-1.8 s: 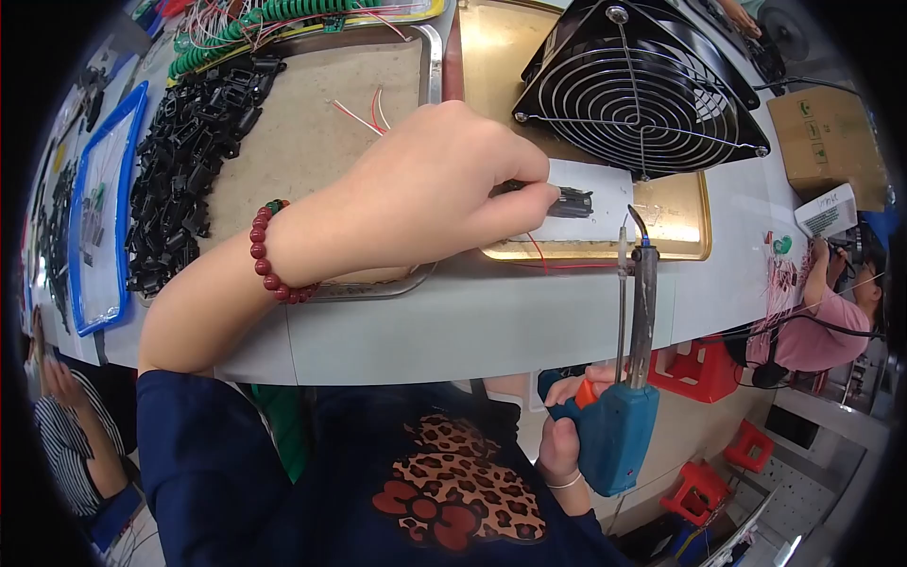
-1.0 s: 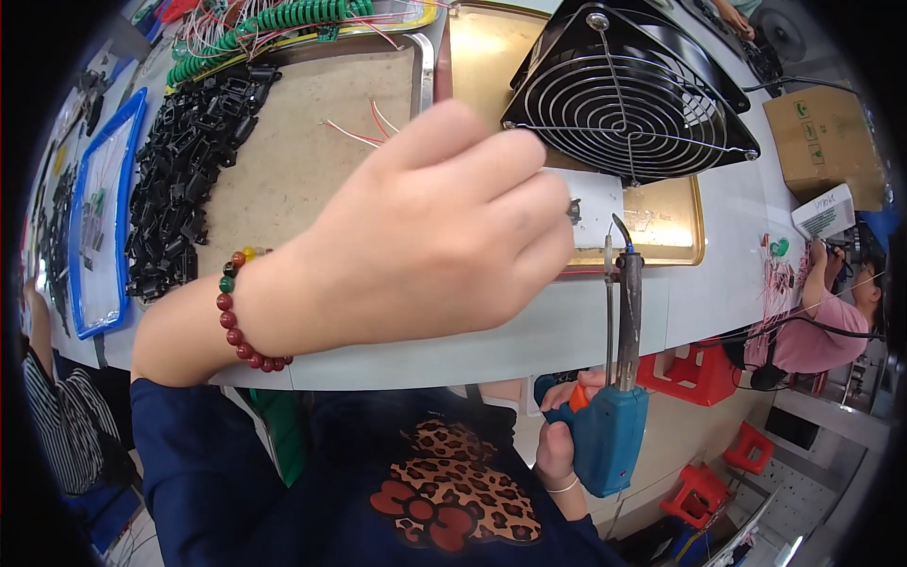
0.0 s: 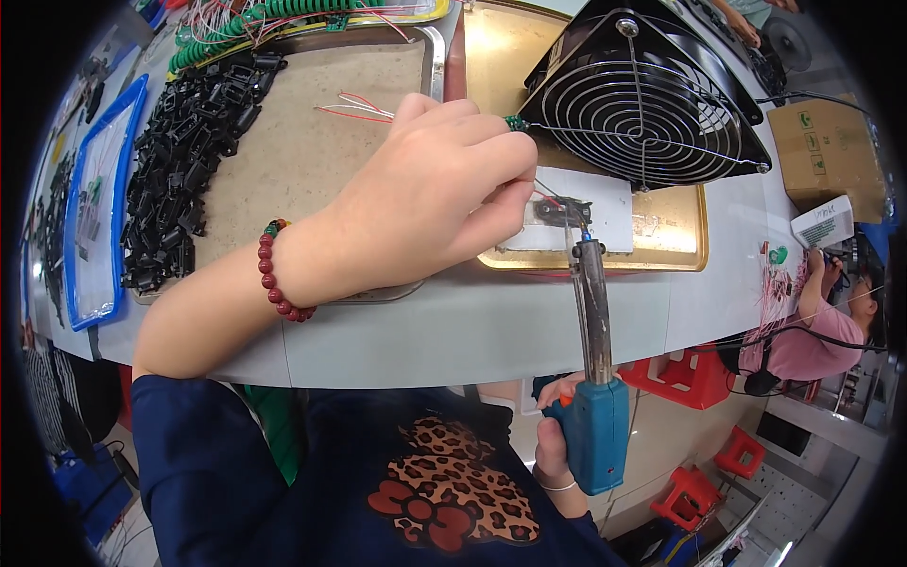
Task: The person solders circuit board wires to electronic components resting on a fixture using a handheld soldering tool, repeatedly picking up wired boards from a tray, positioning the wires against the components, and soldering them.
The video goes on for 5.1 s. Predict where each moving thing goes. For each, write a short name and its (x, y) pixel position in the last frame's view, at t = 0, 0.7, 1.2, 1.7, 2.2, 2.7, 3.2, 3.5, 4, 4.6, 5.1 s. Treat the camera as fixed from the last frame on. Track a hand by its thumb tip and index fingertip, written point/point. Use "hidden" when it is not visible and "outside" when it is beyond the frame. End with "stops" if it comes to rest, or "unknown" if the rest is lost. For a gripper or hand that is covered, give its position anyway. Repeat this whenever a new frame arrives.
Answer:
blue soldering gun: (599, 404) (598, 400) (597, 400) (603, 408) (600, 406) (600, 404) (605, 407) (605, 407) (601, 406) (601, 405) (616, 424)
green circuit board with wires: (514, 125) (516, 127) (515, 127) (514, 125) (517, 125) (516, 127) (518, 126) (516, 125) (517, 125) (517, 127) (530, 114)
left hand: (510, 187)/(506, 186) (508, 191)/(503, 192) (508, 189)/(503, 191) (506, 190)/(501, 192) (506, 191)/(501, 192) (505, 192)/(500, 194) (509, 193)/(502, 195) (508, 192)/(502, 194) (507, 192)/(502, 194) (511, 192)/(504, 194) (510, 144)/(489, 99)
right hand: (538, 414)/(552, 397) (541, 412)/(548, 399) (536, 412)/(548, 396) (540, 421)/(556, 389) (540, 417)/(548, 396) (537, 415)/(546, 394) (545, 421)/(550, 396) (548, 420)/(548, 401) (539, 418)/(547, 399) (543, 418)/(546, 404) (558, 432)/(578, 393)

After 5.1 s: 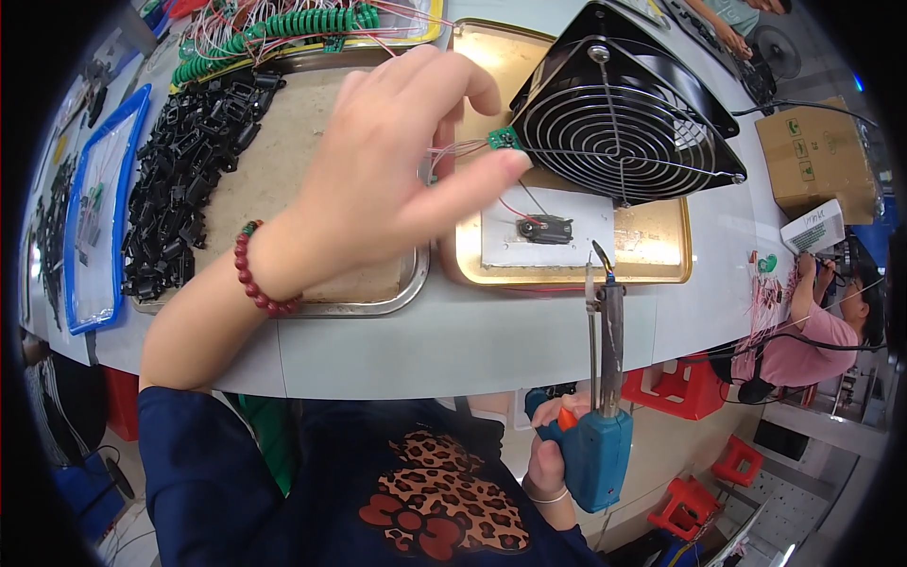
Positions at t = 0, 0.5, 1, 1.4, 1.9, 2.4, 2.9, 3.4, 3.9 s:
blue soldering gun: (602, 431) (609, 425) (626, 415) (625, 408) (626, 423) (618, 424) (622, 431) (611, 425) (622, 422)
green circuit board with wires: (503, 139) (483, 155) hidden (84, 202) stops
black plastic component: (544, 230) (506, 235) hidden (87, 242) (81, 250) (81, 250) hidden hidden hidden
black plastic component: hidden hidden hidden hidden (233, 141) (324, 196) (547, 236) (548, 234) (531, 228)
left hand: (488, 166)/(468, 124) (468, 178)/(447, 153) unknown
right hand: (545, 441)/(564, 403) (553, 441)/(582, 395) (567, 435)/(593, 383) (569, 428)/(597, 378) (568, 438)/(604, 387) (564, 437)/(597, 385) (568, 442)/(595, 396) (559, 434)/(584, 388) (564, 436)/(598, 390)

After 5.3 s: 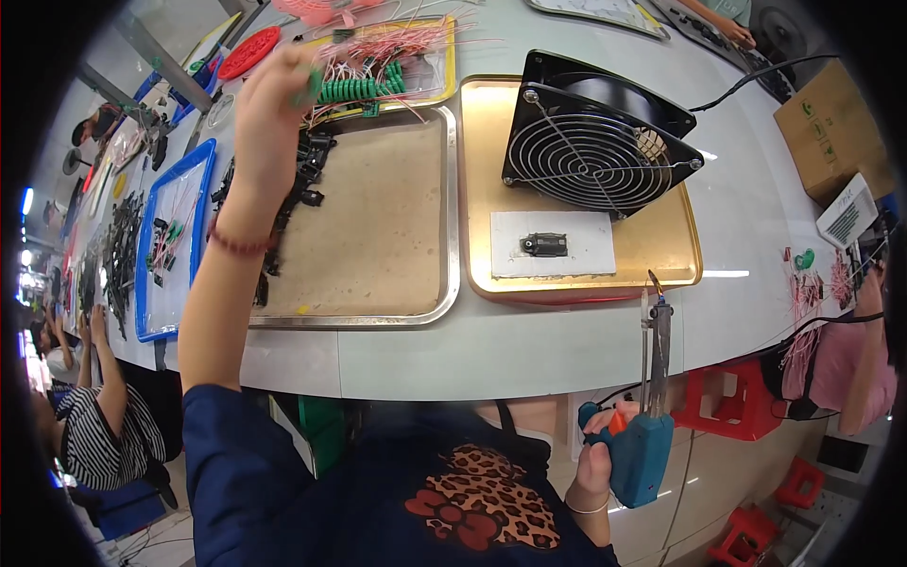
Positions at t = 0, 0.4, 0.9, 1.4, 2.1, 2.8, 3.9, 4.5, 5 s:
blue soldering gun: (648, 434) (646, 427) (648, 427) (649, 428) (637, 438) (619, 426) stops
green circuit board with wires: (315, 82) (391, 234) (389, 223) (339, 225) (515, 218) (501, 230) hidden (505, 235) (505, 235)
left hand: (313, 66)/(331, 62) (339, 265)/(344, 254) (396, 236)/(389, 222) (344, 243)/(363, 244) (509, 242)/(504, 237) (517, 237)/(485, 245) unknown
right hand: (597, 445)/(622, 404) (596, 438)/(624, 396) (594, 440)/(625, 397) (591, 442)/(625, 396) (584, 446)/(607, 407) (562, 438)/(578, 417) (560, 429)/(565, 425) (551, 430)/(559, 425) (552, 436)/(560, 425)

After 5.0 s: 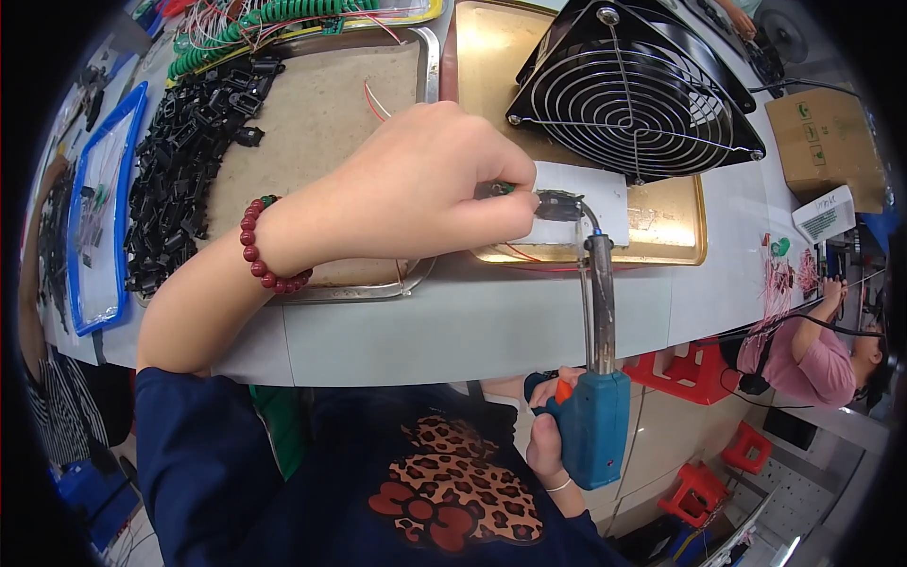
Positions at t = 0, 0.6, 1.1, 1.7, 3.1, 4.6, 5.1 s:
blue soldering gun: (601, 398) (606, 402) (604, 399) (602, 397) (615, 403) stops
green circuit board with wires: (502, 187) (503, 186) (505, 186) (505, 185) (507, 185) (521, 160) (509, 145)
left hand: (517, 203)/(470, 204) (521, 208)/(476, 209) (521, 208)/(476, 208) (521, 204)/(469, 202) (522, 202)/(472, 200) (520, 187)/(501, 173) (475, 203)/(503, 186)
right hand: (532, 413)/(539, 399) (539, 416)/(553, 392) (541, 409)/(544, 402) (538, 408)/(542, 404) (543, 425)/(572, 374) (551, 426)/(583, 372) (554, 426)/(584, 374)

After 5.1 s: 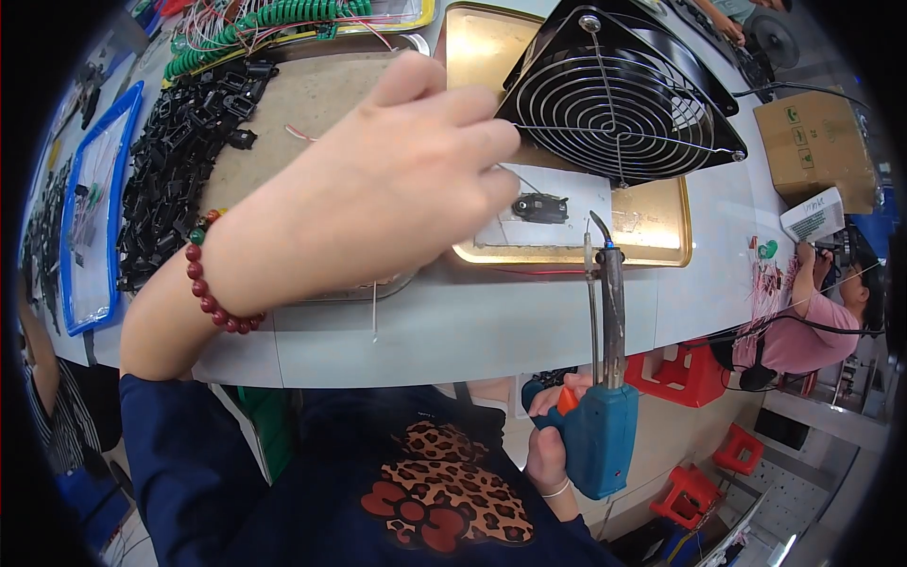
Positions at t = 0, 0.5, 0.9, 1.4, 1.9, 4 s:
left hand: (459, 207)/(487, 189) (489, 189)/(482, 184) (471, 187)/(476, 182) stops
right hand: (541, 428)/(571, 376) (538, 426)/(565, 376) (534, 426)/(547, 385) (532, 418)/(537, 401) (531, 418)/(537, 404) (535, 434)/(573, 385)

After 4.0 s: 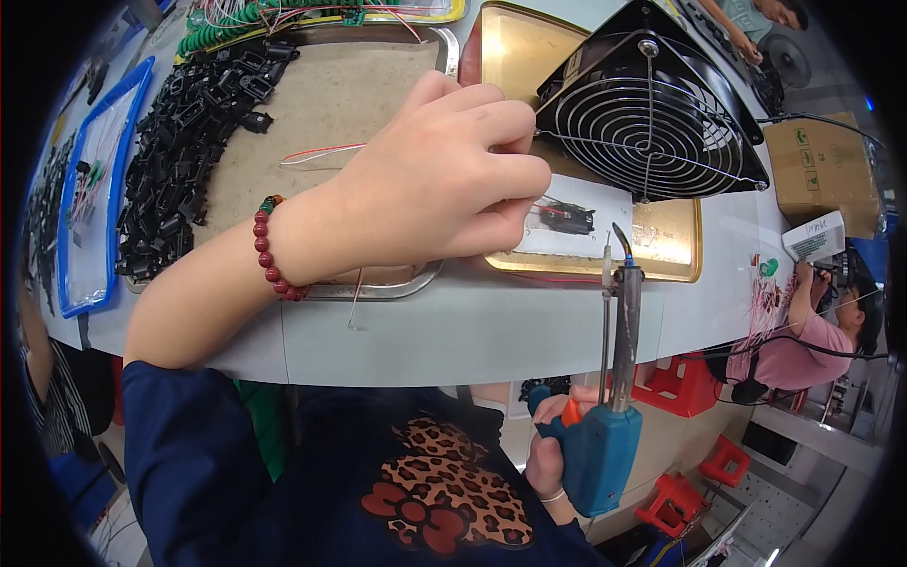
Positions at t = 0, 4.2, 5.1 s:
blue soldering gun: (609, 428) (592, 410) (592, 409)
right hand: (542, 438)/(581, 391) (529, 419)/(545, 404) (529, 420)/(545, 404)

